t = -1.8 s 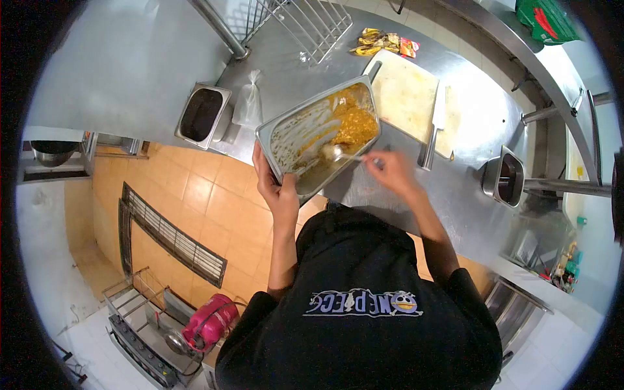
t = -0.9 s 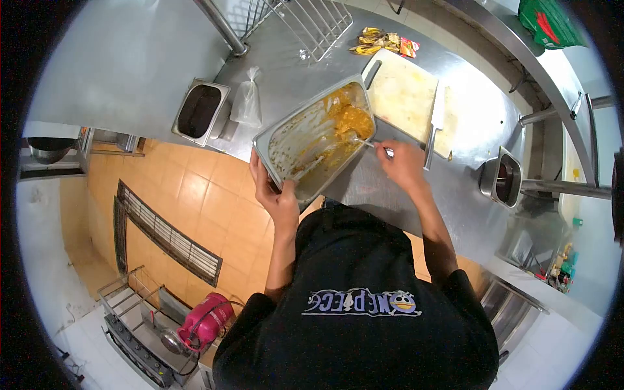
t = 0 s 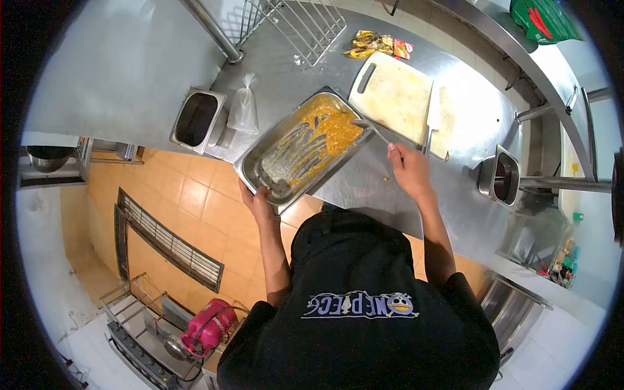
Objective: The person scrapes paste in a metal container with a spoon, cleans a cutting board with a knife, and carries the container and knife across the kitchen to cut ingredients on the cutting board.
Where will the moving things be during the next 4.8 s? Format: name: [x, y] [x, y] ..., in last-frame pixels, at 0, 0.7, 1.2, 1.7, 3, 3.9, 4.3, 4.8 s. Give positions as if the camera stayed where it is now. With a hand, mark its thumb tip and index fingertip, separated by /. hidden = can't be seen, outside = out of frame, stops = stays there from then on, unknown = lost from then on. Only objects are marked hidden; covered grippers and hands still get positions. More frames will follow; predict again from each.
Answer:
large steel pan of orange paste: [304, 149] [309, 148] [309, 148] [308, 146] [295, 139] [292, 124] stops
metal spoon: [373, 130] [349, 141] [337, 142] [348, 122] [338, 91] stops
large kitchen knife: [432, 117] [432, 117] [432, 117] [432, 117] [440, 130] [460, 156] [465, 131] [457, 112]
left hand: [266, 188]/[247, 167] [277, 184]/[258, 173] [278, 187]/[259, 173] [270, 182]/[255, 169] [256, 176]/[256, 174] [389, 115]/[388, 94] [380, 107]/[371, 86] [379, 104]/[369, 83]
right hand: [392, 145]/[396, 155] [365, 160]/[365, 166] [347, 164]/[339, 168] [368, 133]/[366, 124] [431, 156]/[420, 159] [440, 194]/[454, 176] [444, 172]/[456, 155] [443, 161]/[455, 143]

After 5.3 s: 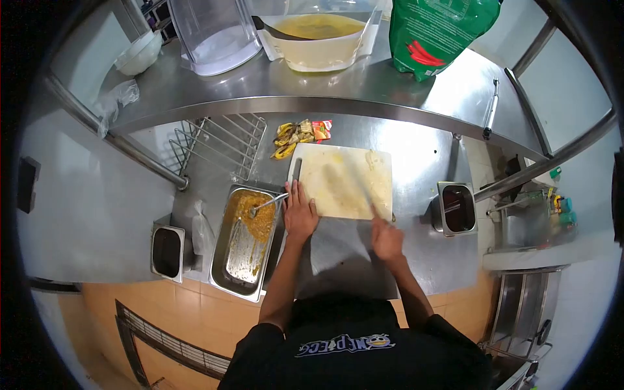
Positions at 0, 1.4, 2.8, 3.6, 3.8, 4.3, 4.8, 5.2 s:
large kitchen knife: [361, 187] [350, 203] [362, 206] [351, 230] [396, 198] [371, 187] [349, 193] [384, 161]
white cutting board: [341, 181] [345, 186] [343, 182] [341, 187] [338, 191] stops
left hand: [312, 200]/[299, 182] [322, 223]/[311, 205] [328, 228]/[314, 208] [316, 237]/[308, 222] [316, 242]/[309, 232] [318, 248]/[313, 237] stops
right hand: [381, 221]/[384, 204] [377, 244]/[373, 226] [389, 247]/[384, 229] [383, 265]/[377, 251] [402, 248]/[401, 233] [389, 232]/[387, 216] [374, 229]/[371, 211] [401, 201]/[400, 182]

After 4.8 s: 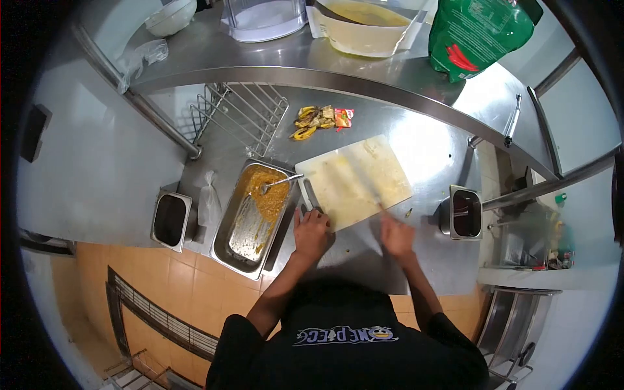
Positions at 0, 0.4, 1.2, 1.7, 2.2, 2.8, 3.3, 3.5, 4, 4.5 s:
large kitchen knife: [365, 181] [402, 156] [372, 169] [397, 156] [407, 169] [376, 220] [381, 213] [434, 180] [386, 152] [386, 166]
left hand: [328, 232]/[327, 224] [329, 232]/[327, 224] [333, 213]/[327, 187] [333, 213]/[327, 186] [333, 214]/[326, 184] [331, 221]/[321, 179] [330, 223]/[319, 180] [331, 222]/[331, 181] [333, 223]/[333, 187] [337, 198]/[326, 173]
right hand: [384, 222]/[384, 203] [413, 197]/[415, 178] [395, 196]/[391, 182] [410, 182]/[411, 169] [410, 207]/[414, 191] [406, 251]/[406, 235] [404, 249]/[403, 236] [428, 215]/[433, 204] [392, 168]/[380, 177] [387, 201]/[379, 213]

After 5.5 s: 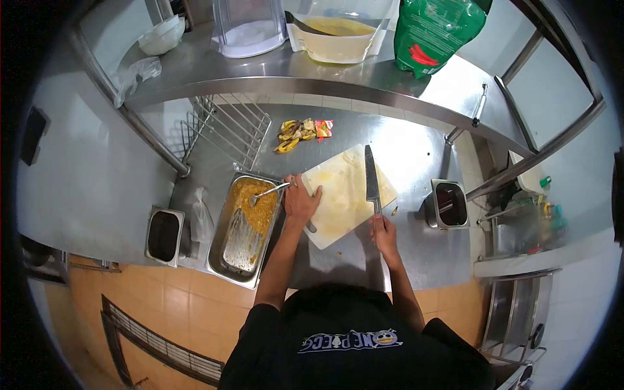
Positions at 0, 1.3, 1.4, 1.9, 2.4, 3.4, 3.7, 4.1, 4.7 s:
large kitchen knife: [372, 181] [402, 201] [413, 191] [367, 189] [371, 207] [402, 204] [376, 225] [377, 226] [385, 228]
white cutting board: [342, 195] [341, 212] [341, 214] [345, 217] [349, 218] [348, 224] [346, 225] [347, 226] [351, 217]
left hand: [320, 189]/[298, 172] [315, 204]/[298, 200] [318, 206]/[301, 201] [319, 208]/[302, 204] [321, 205]/[307, 198] [320, 207]/[313, 200] [316, 205]/[309, 198] [316, 211]/[308, 202] [322, 209]/[317, 195]
right hand: [377, 213]/[370, 223] [410, 230]/[409, 235] [416, 229]/[412, 232] [388, 223]/[385, 203] [392, 239]/[394, 223] [409, 240]/[411, 225] [403, 253]/[400, 235] [410, 251]/[408, 235] [403, 261]/[404, 248]

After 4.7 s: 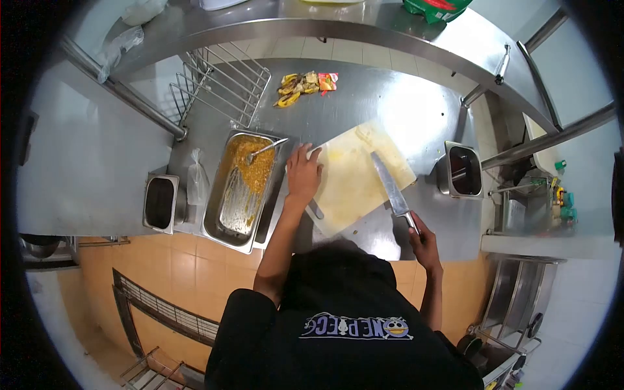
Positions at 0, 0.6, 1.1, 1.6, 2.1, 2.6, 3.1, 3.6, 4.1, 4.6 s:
large kitchen knife: [392, 190] [396, 190] [390, 190] [396, 185] [395, 183] [383, 194] [358, 237] [352, 259] [355, 260] [345, 264]
white cutting board: [355, 176] [348, 179] [348, 171] [349, 161] stops
left hand: [324, 167]/[319, 152] [361, 255]/[374, 231] [337, 219]/[349, 191] [335, 222]/[311, 200] [371, 256]/[376, 232] [350, 258]/[331, 233] [326, 250]/[323, 231] [318, 252]/[321, 236] [315, 255]/[318, 236] [313, 258]/[315, 233]
right hand: [410, 229]/[412, 215] [407, 228]/[411, 214] [404, 224]/[405, 212] [405, 222]/[407, 211] [406, 221]/[407, 210] [404, 231]/[404, 214] [386, 275]/[384, 254] [362, 300]/[366, 285] stops

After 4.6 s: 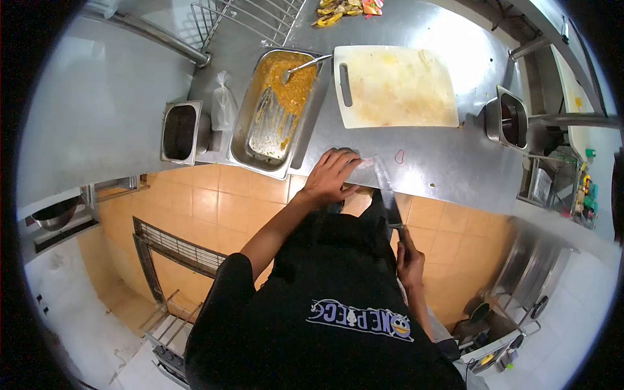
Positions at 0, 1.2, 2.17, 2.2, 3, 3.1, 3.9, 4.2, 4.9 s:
large kitchen knife: [388, 197] [396, 192] [385, 188] [394, 190] [375, 196] [365, 204] [385, 190] [392, 189] [452, 130]
small clear plastic scrap: [366, 163] [366, 163] [366, 163] [366, 163] [366, 163] [366, 163] [363, 164] [362, 165] [399, 95]
left hand: [355, 187]/[360, 159] [354, 186]/[355, 156] [349, 186]/[350, 157] [348, 187]/[348, 158] [346, 185]/[349, 157] [346, 185]/[348, 157] [351, 168]/[354, 150] [358, 164]/[358, 159] [410, 92]/[407, 84]
right hand: [402, 245]/[405, 226] [407, 240]/[414, 221] [402, 237]/[406, 218] [403, 235]/[409, 216] [392, 242]/[394, 224] [390, 243]/[392, 225] [395, 236]/[396, 218] [401, 234]/[402, 217] [467, 181]/[461, 164]

